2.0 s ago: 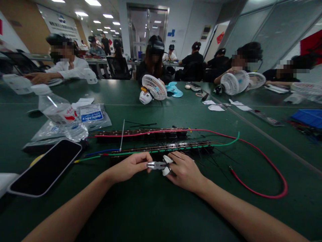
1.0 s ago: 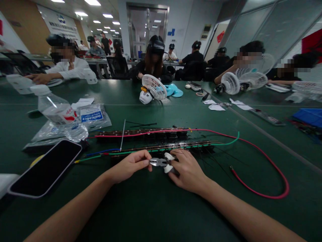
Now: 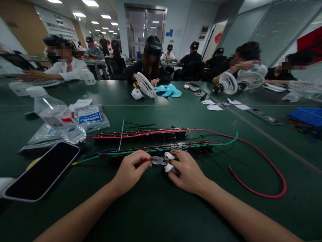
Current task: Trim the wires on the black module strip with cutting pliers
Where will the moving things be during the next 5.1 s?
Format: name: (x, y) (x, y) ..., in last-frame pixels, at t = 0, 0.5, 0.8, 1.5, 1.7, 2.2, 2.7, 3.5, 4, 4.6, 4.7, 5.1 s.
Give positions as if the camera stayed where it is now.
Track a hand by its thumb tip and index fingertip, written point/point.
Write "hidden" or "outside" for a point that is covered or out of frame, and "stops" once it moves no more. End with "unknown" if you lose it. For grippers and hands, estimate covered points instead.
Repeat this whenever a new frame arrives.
left hand: (150, 162)/(152, 163) (150, 163)/(153, 164) (150, 163)/(153, 164) (149, 163)/(152, 164) (148, 163)/(152, 164) (148, 162)/(151, 165) (148, 163)/(151, 166) (149, 160)/(151, 162) (149, 160)/(151, 158) (149, 161)/(150, 158) (149, 160)/(150, 158) (155, 177)/(151, 183)

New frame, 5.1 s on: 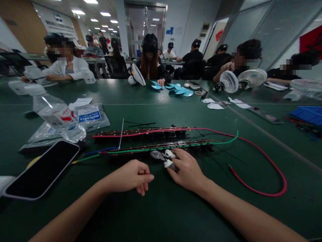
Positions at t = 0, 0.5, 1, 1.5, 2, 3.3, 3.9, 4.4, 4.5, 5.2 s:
left hand: (155, 176)/(151, 181) (158, 190)/(160, 195) (154, 164)/(151, 164) (148, 159)/(152, 158) (146, 155)/(151, 154) (149, 157)/(149, 153) (147, 154)/(146, 152) (148, 157)/(151, 157) (148, 157)/(151, 157) (149, 159)/(152, 159)

